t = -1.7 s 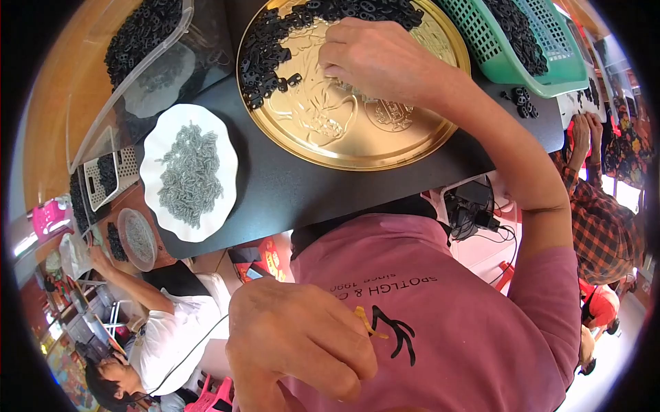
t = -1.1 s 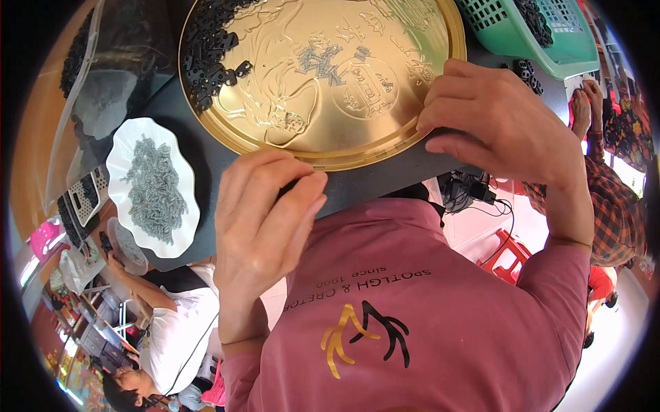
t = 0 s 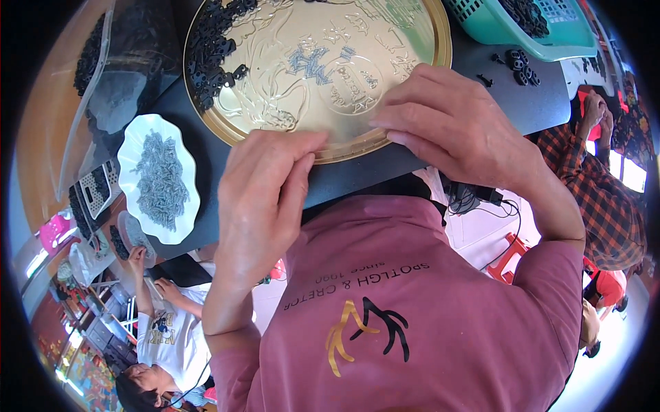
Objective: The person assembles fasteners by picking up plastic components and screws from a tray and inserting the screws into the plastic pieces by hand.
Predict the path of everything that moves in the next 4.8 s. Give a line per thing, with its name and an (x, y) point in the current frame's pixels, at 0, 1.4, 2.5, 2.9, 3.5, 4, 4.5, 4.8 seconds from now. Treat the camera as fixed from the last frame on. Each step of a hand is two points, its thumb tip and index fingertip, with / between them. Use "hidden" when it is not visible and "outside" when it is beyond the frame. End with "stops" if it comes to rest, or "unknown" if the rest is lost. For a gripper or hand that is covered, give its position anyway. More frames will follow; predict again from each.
left hand: (300, 162)/(312, 140) (340, 153)/(370, 146) (302, 95)/(312, 85) (312, 124)/(318, 113) (342, 125)/(339, 109) outside (308, 365)/(336, 350) (325, 182)/(325, 158)

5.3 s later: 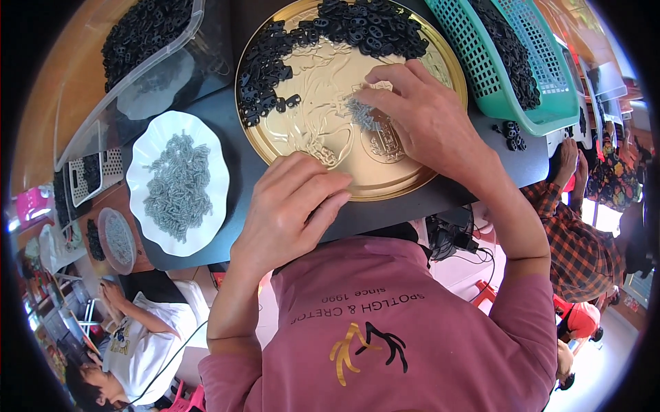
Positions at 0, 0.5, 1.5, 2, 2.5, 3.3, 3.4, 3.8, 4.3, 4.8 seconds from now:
left hand: (341, 198)/(341, 182) (340, 196)/(340, 183) (337, 194)/(339, 180) (338, 193)/(340, 178) (339, 193)/(339, 180) (339, 188)/(339, 180) stops
right hand: (392, 113)/(371, 97) (400, 123)/(381, 104) (415, 126)/(392, 110) (397, 134)/(376, 114) (394, 124)/(373, 103) (362, 92)/(351, 81) (346, 89)/(344, 82) (352, 87)/(357, 81) (337, 36)/(334, 30) (331, 38)/(324, 30)

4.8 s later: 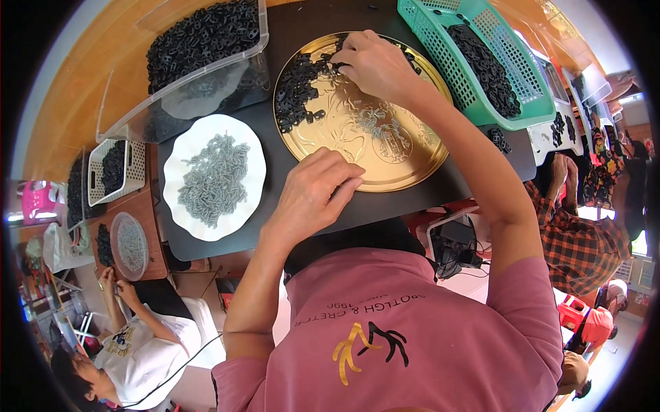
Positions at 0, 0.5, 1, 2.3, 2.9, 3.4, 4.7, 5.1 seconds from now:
small black plastic ring piece: (336, 67) (316, 110) (325, 118) (366, 158) (364, 164) (342, 165) (356, 148) (361, 148)
left hand: (355, 182)/(357, 175) (355, 188)/(354, 180) (321, 152)/(318, 147) (355, 164)/(362, 151) (360, 170)/(359, 162) (338, 169)/(337, 162) (351, 152)/(351, 145) (355, 152)/(355, 147)
right hand: (345, 69)/(340, 63) (324, 111)/(325, 102) (335, 123)/(334, 125) (376, 176)/(377, 166) (376, 164)/(373, 163) (372, 98)/(372, 94) (373, 141)/(368, 141) (372, 139)/(370, 139)

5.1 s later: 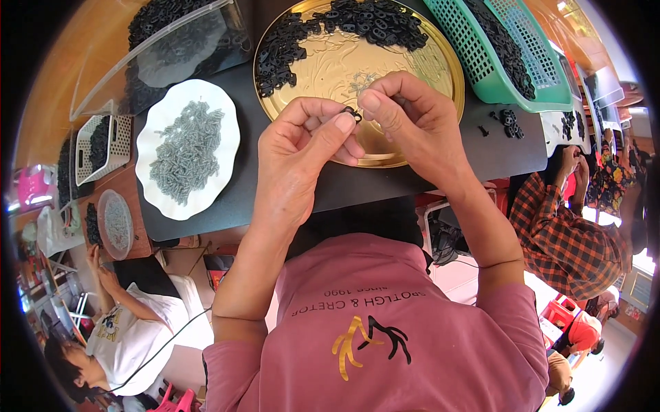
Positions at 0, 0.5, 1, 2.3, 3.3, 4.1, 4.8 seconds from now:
small black plastic ring piece: (352, 113) (355, 115) (358, 101) (351, 100) (359, 114) (344, 98) (327, 112)
left hand: (345, 117)/(345, 112) (349, 121)/(348, 114) (352, 107)/(353, 102) (350, 107)/(347, 102) (356, 118)/(354, 113) (341, 103)/(340, 99) (322, 117)/(322, 112)
right hand: (366, 103)/(364, 103) (363, 108)/(368, 107) (373, 92)/(367, 100) (359, 99)/(367, 100) (372, 110)/(378, 107) (357, 73)/(367, 82) (351, 45)/(349, 34)

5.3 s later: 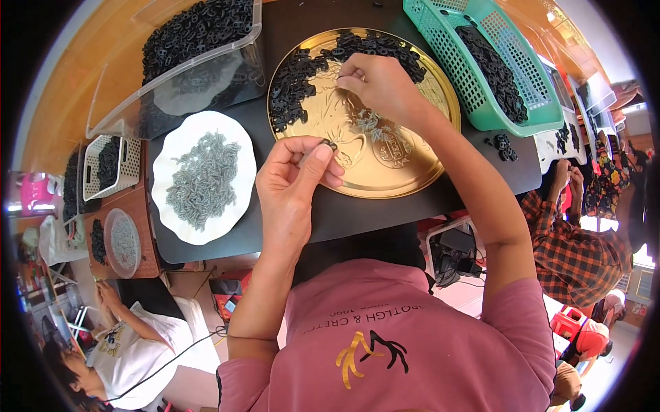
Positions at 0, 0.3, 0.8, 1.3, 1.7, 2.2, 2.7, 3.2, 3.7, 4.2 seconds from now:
small black plastic ring piece: (328, 144) (328, 137) (348, 142) (363, 135) (376, 148) (380, 148) (381, 149) (383, 148) (379, 151) (388, 171)
black oval plastic shell: (343, 93) (347, 103) (366, 120) (385, 132) (394, 124) (405, 130) (393, 136) (386, 140) (381, 143) (386, 163)
left hand: (324, 151)/(324, 145) (322, 141)/(322, 131) (342, 149)/(341, 136) (356, 140)/(359, 129) (370, 151)/(371, 140) (372, 150)/(374, 142) (376, 152)/(374, 145) (378, 154)/(375, 147) (374, 154)/(373, 149) (388, 184)/(384, 148)
right hand: (342, 84)/(346, 77) (359, 103)/(349, 94) (378, 128)/(369, 106) (395, 137)/(394, 132) (409, 129)/(402, 125) (419, 136)/(414, 129) (407, 144)/(404, 136) (401, 150)/(399, 139) (395, 153)/(395, 144) (404, 163)/(391, 142)

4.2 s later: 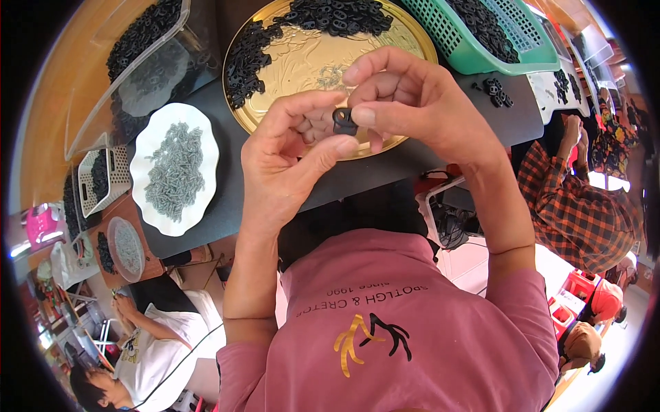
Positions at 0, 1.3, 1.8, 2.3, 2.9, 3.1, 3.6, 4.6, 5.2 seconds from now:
small black plastic ring piece: (345, 127) (451, 2) hidden hidden hidden hidden hidden hidden hidden
black oval plastic shell: (343, 118) (450, 0) hidden hidden hidden hidden hidden hidden hidden
left hand: (351, 142)/(339, 102) (343, 141)/(333, 110) (320, 114)/(319, 88) (332, 131)/(321, 97) (310, 133)/(318, 113) (298, 135)/(312, 114) (272, 124)/(302, 107) (305, 122)/(306, 104) (292, 132)/(286, 120)
right hand: (360, 114)/(348, 94) (459, 7)/(457, 7) (365, 137)/(319, 99) (355, 144)/(311, 113) (353, 141)/(313, 122) (342, 134)/(302, 122) (334, 121)/(288, 114) (332, 126)/(296, 110) (351, 89)/(339, 100)

